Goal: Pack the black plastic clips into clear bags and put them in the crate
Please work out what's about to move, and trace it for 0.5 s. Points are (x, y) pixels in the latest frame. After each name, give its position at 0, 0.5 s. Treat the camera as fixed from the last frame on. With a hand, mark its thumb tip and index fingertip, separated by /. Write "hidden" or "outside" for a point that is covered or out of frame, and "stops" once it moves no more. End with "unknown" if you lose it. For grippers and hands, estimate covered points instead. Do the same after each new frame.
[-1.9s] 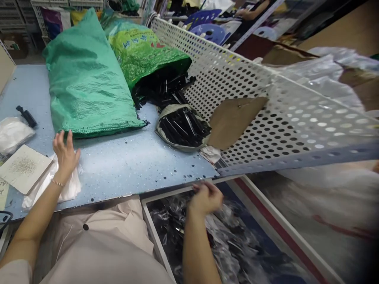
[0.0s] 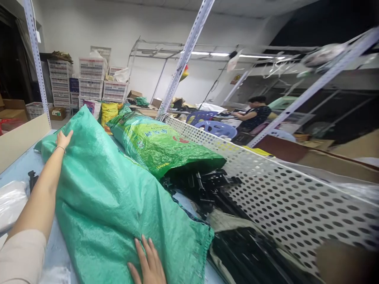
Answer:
green woven sack: (115, 205) (124, 207)
left hand: (73, 133)/(62, 132) (77, 150)/(74, 148)

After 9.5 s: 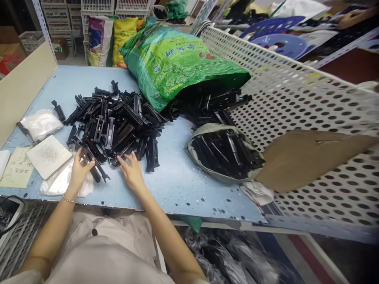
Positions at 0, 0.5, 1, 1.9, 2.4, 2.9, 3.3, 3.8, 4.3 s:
pair of black plastic clips: (94, 166) (104, 181) (104, 183) (128, 185) stops
pair of black plastic clips: hidden hidden hidden (122, 184) (107, 183) (107, 186) (111, 184) (118, 180) (118, 180)
pair of black plastic clips: hidden hidden hidden hidden hidden hidden (120, 179) (107, 180) (103, 175)
left hand: (94, 160)/(83, 148) (109, 173)/(108, 164) (104, 166)/(102, 164) (128, 177)/(129, 181) (107, 165)/(105, 161) (103, 171)/(103, 165) (123, 173)/(127, 171) (112, 169)/(114, 173) (108, 178)/(98, 162)
right hand: (121, 167)/(117, 159) (117, 182)/(114, 174) (109, 195)/(111, 200) (136, 183)/(131, 176) (109, 198)/(107, 197) unknown

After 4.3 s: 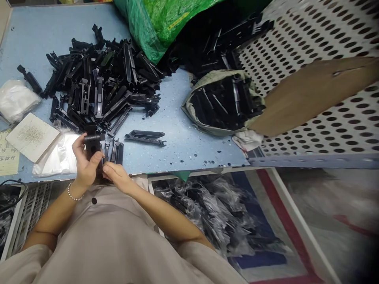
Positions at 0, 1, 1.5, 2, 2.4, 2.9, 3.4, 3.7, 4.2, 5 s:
pair of black plastic clips: (119, 155) (119, 155) (119, 155) (119, 155) (119, 155) (119, 155) (119, 155) (128, 157) (137, 153) (137, 153)
pair of black plastic clips: (94, 150) (91, 152) (99, 161) (120, 157) stops
pair of black plastic clips: (146, 137) (146, 137) (146, 137) (111, 169) (112, 169) (103, 167) (95, 162) (94, 158) (101, 158) (106, 155)
pair of black plastic clips: hidden hidden hidden hidden hidden hidden (119, 121) (119, 121) (117, 114) (104, 150)
left hand: (100, 151)/(86, 136) (100, 157)/(79, 135) (103, 152)/(98, 140) (108, 149)/(120, 154) (119, 164)/(114, 152) (111, 151)/(114, 157) (93, 143)/(101, 150) (89, 150)/(87, 139) (98, 150)/(92, 135) (105, 151)/(97, 131)
right hand: (104, 166)/(106, 177) (101, 167)/(104, 183) (149, 136)/(147, 134) (124, 154)/(123, 148) (124, 145)/(121, 153) (118, 149)/(116, 146) (98, 184)/(98, 176) (123, 160)/(119, 152) (117, 121)/(113, 116) (113, 139)/(111, 149)

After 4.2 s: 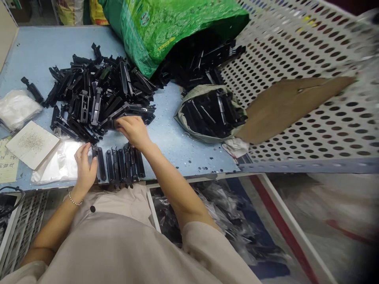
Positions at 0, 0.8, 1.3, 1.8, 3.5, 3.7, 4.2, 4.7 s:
pair of black plastic clips: (99, 164) (104, 162) stops
pair of black plastic clips: (115, 122) (103, 156) (91, 159) (95, 178) (100, 160) (101, 151) (66, 154) (80, 166)
left hand: (97, 156)/(92, 141) (104, 157)/(96, 137) (93, 151)/(91, 138) (99, 172)/(95, 156) (88, 160)/(87, 154) (75, 161)/(74, 162) (68, 163)/(62, 164) (56, 167)/(61, 157)
right hand: (115, 128)/(112, 124) (112, 146)/(110, 156) (101, 169)/(103, 168) (100, 163)/(107, 166) (102, 177)/(101, 165) (106, 165)/(102, 160) (76, 160)/(75, 161) (89, 176)/(82, 176)

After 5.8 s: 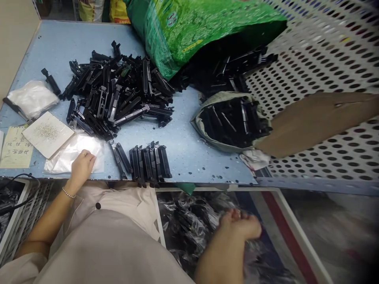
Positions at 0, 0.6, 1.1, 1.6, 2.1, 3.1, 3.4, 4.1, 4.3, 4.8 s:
pair of black plastic clips: (137, 164) (137, 164) (137, 164) (137, 164) (137, 164) (137, 164) (137, 164) (127, 155) (116, 166) (116, 156)
pair of black plastic clips: (121, 159) (118, 156) (102, 170) (128, 161) (122, 160) hidden hidden hidden hidden hidden
clear plastic bag: (78, 154) (79, 155) (82, 152) (117, 144) (114, 150) hidden hidden hidden hidden hidden
clear plastic bag: hidden hidden hidden hidden hidden (80, 154) (80, 154) (80, 154) (80, 153) (112, 143)
left hand: (95, 157)/(96, 160) (88, 157)/(87, 156) (84, 163)/(89, 149) (106, 166)/(113, 157) (108, 173)/(111, 163) (94, 158)/(96, 153) (99, 161)/(96, 156) (87, 157)/(90, 155) (87, 156)/(93, 149) (103, 171)/(112, 161)

